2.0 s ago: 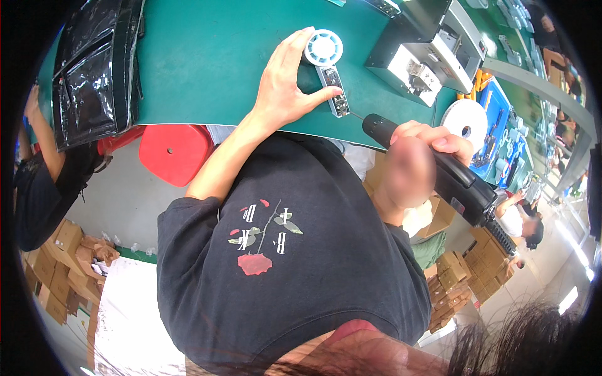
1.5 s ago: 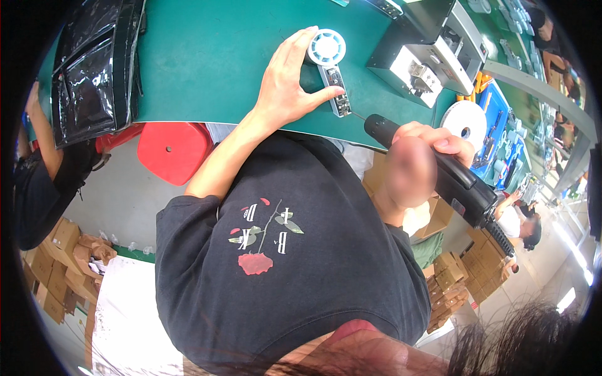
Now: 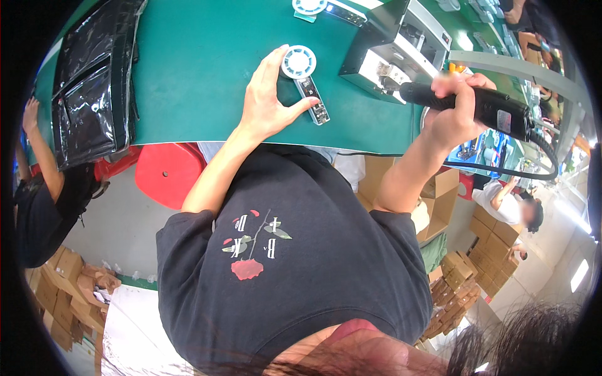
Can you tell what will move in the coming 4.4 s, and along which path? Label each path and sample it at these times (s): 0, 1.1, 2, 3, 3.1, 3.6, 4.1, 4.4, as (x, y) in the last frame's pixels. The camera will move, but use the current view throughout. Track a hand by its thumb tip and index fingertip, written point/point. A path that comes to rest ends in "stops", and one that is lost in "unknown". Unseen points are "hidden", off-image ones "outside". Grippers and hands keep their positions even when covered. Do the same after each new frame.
black electric screwdriver: (466, 103) (390, 89) (386, 109) (380, 94) (381, 95) (390, 92) (431, 151) (439, 156)
left hand: (317, 101)/(291, 48) (323, 107)/(304, 52) (308, 93)/(304, 52) (314, 100)/(305, 53) (314, 101)/(305, 54) (314, 100)/(305, 52) (314, 117)/(314, 90) (318, 112)/(314, 97)
right hand: (453, 74)/(470, 79) (347, 58)/(379, 48) (338, 81)/(374, 68) (335, 79)/(366, 58) (335, 80)/(365, 61) (355, 77)/(387, 54) (432, 133)/(434, 127) (437, 137)/(442, 139)

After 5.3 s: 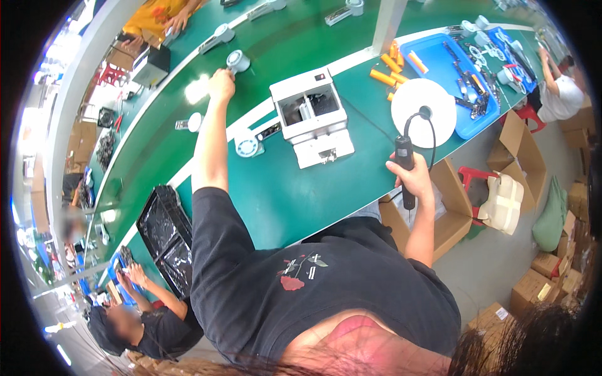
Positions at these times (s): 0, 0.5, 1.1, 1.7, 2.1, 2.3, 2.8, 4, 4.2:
black electric screwdriver: (405, 171) (402, 171) (406, 168) (409, 168) (409, 166) (410, 165) (425, 149) (336, 121) (327, 138)
light blue handheld fan with open handle: (230, 69) (315, 47) stops
light blue handheld fan with open handle: (190, 123) (190, 123) (195, 135) (281, 190) (283, 188) (285, 186) (304, 196) stops
left hand: (226, 82)/(231, 79) (191, 101)/(166, 122) (195, 149)/(176, 128) (269, 200)/(268, 174) (291, 192)/(260, 168) (293, 192)/(262, 167) (311, 202)/(285, 176) stops
right hand: (386, 164)/(392, 160) (384, 165)/(390, 161) (388, 161)/(392, 156) (391, 160)/(393, 155) (390, 156)/(392, 152) (391, 155)/(394, 151) (460, 126)/(437, 116) (308, 96)/(315, 102) (301, 118)/(310, 121)

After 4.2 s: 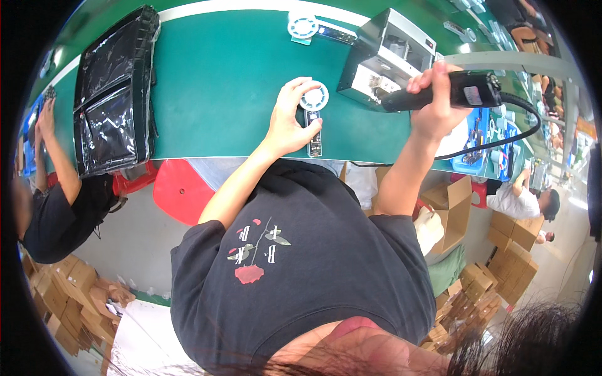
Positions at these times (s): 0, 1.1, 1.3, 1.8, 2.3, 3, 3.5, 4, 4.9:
black electric screwdriver: (440, 93) (394, 105) (435, 112) (485, 136) (452, 94) (395, 108) (389, 105) (383, 111) (448, 106)
light blue handheld fan with open handle: (313, 115) (317, 115) (316, 115) (313, 116) (313, 116) (318, 116) (318, 115) (317, 117) (311, 97)
left hand: (316, 120)/(316, 86) (321, 122)/(319, 81) (321, 124)/(317, 82) (318, 143)/(312, 125) (315, 156)/(317, 125) (314, 157)/(320, 125) (313, 156)/(320, 124) (314, 157)/(320, 125) (327, 130)/(319, 107)
right hand: (438, 63)/(439, 70) (382, 76)/(388, 71) (478, 103)/(463, 92) (509, 117)/(509, 116) (446, 64)/(455, 72) (374, 84)/(393, 79) (364, 80)/(379, 74) (340, 94)/(362, 87) (441, 73)/(452, 85)

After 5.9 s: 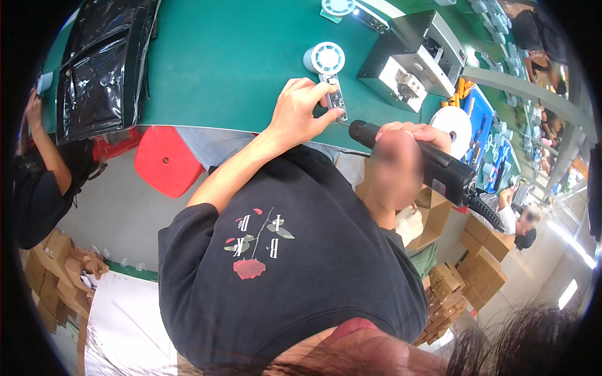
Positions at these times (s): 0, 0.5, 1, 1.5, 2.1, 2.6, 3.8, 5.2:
black electric screwdriver: (414, 157) (414, 158) (409, 157) (402, 164) (405, 164) (484, 120) (429, 144) (422, 150)
right hand: (403, 130)/(418, 129) (403, 132)/(420, 130) (390, 131)/(409, 134) (368, 145)/(391, 142) (379, 142)/(403, 135) (489, 89)/(496, 101) (418, 118)/(437, 120) (392, 134)/(415, 129)

